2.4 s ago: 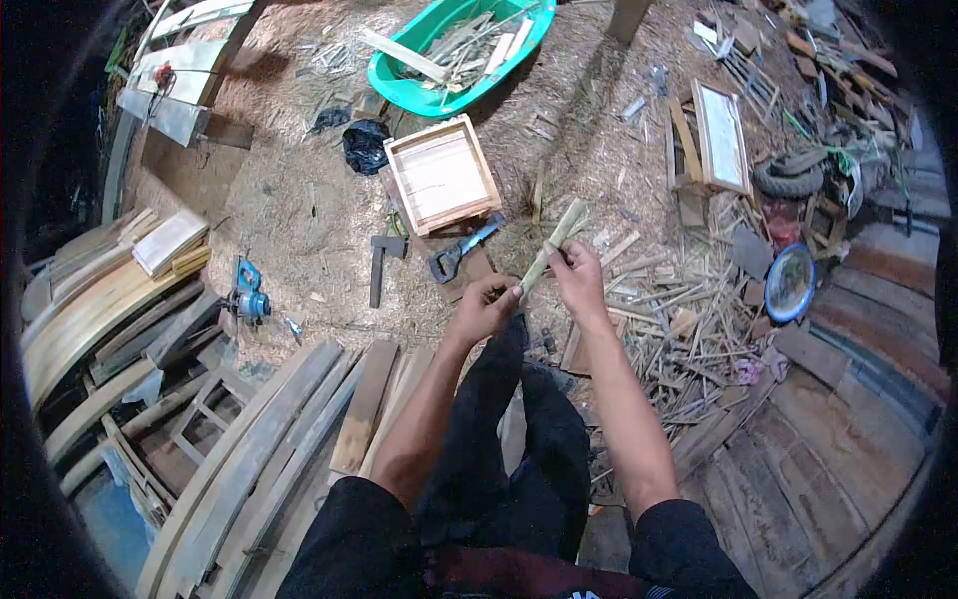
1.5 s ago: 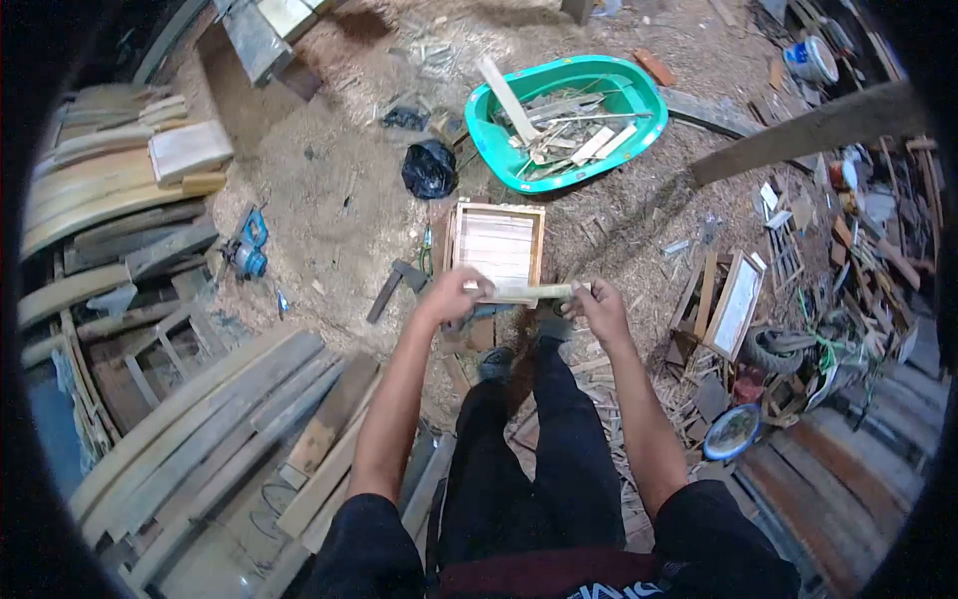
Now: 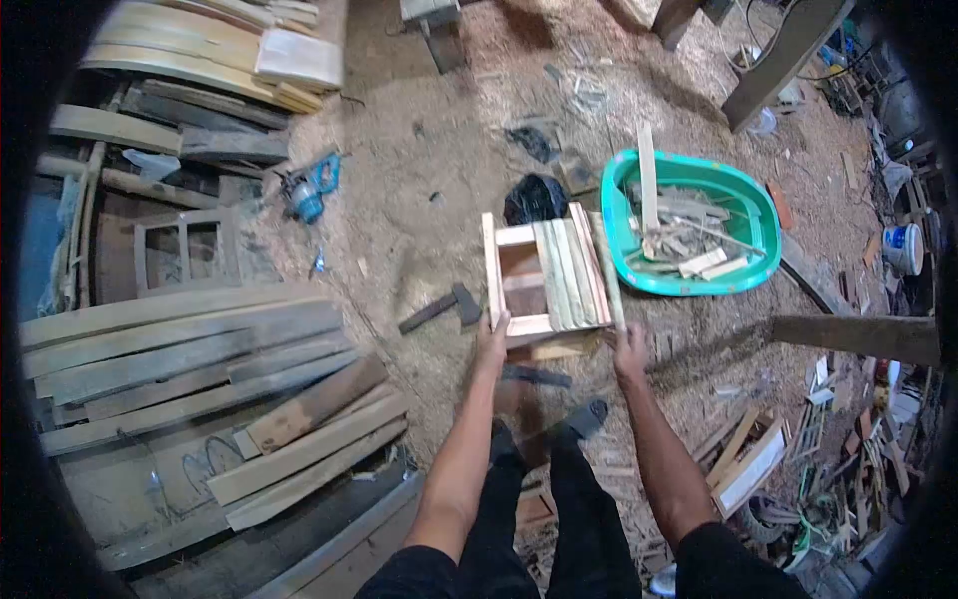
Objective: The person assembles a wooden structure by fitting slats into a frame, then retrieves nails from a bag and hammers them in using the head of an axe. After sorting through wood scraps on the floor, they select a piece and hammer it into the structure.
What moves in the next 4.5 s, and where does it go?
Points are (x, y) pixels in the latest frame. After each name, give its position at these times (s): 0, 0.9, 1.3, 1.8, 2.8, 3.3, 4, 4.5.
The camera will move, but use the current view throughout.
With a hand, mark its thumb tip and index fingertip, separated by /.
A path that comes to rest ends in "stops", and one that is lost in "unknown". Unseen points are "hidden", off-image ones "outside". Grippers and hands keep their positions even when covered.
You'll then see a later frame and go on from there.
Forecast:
thin pale wooden slat: (608, 273) (535, 335) (531, 331) (533, 340) (532, 331) (533, 337) (568, 301) (500, 366)
wooden box frame with slats: (546, 277) (536, 326) stops
left hand: (503, 315)/(495, 315) (499, 350)/(488, 339) (526, 349)/(523, 336) (529, 349)/(526, 344) (526, 346)/(526, 331) (530, 342)/(530, 337) (567, 337)/(570, 326) (492, 413)/(509, 403)
right hand: (622, 326)/(616, 328) (542, 389)/(537, 391) (534, 382)/(530, 383) (538, 393)/(536, 390) (537, 383)/(531, 388) (543, 391)/(536, 392) (604, 380)/(593, 373) (546, 471)/(540, 464)

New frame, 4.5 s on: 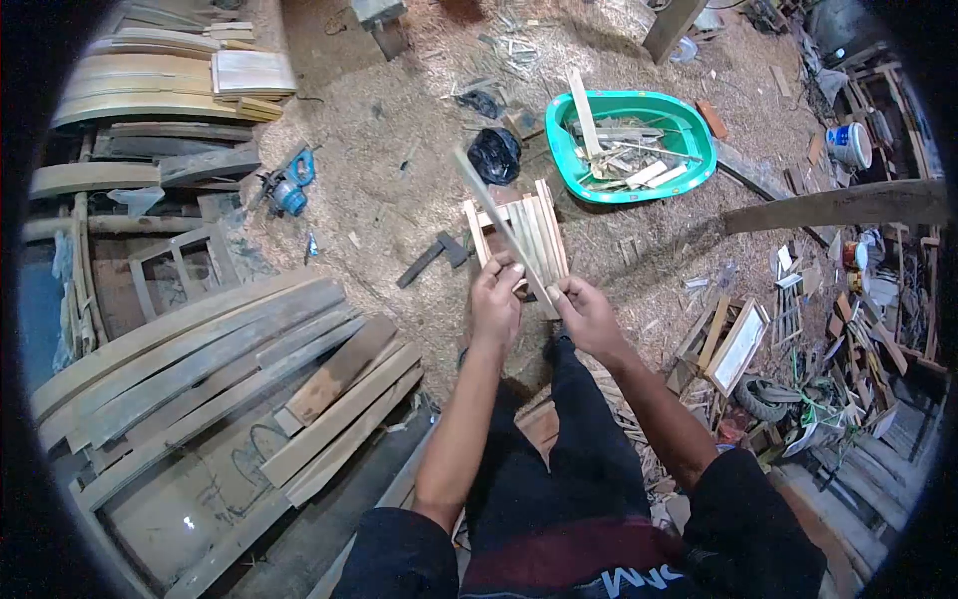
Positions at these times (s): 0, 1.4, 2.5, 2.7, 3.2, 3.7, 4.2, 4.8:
thin pale wooden slat: (504, 229) (178, 453) (103, 222) (118, 202) (219, 75) (287, 44) (380, 126) (522, 204)
left hand: (507, 258)/(516, 252) (180, 439)/(201, 474) (119, 230)/(114, 205) (153, 222)/(151, 183) (215, 98)/(225, 106) (275, 43)/(266, 59) (366, 132)/(375, 126) (507, 213)/(511, 208)
right hand: (552, 295)/(547, 295) (258, 513)/(266, 503) (128, 273)/(134, 259) (115, 211)/(132, 203) (201, 81)/(212, 83) (193, 96)/(211, 103) (346, 245)/(359, 258) (514, 280)/(519, 298)

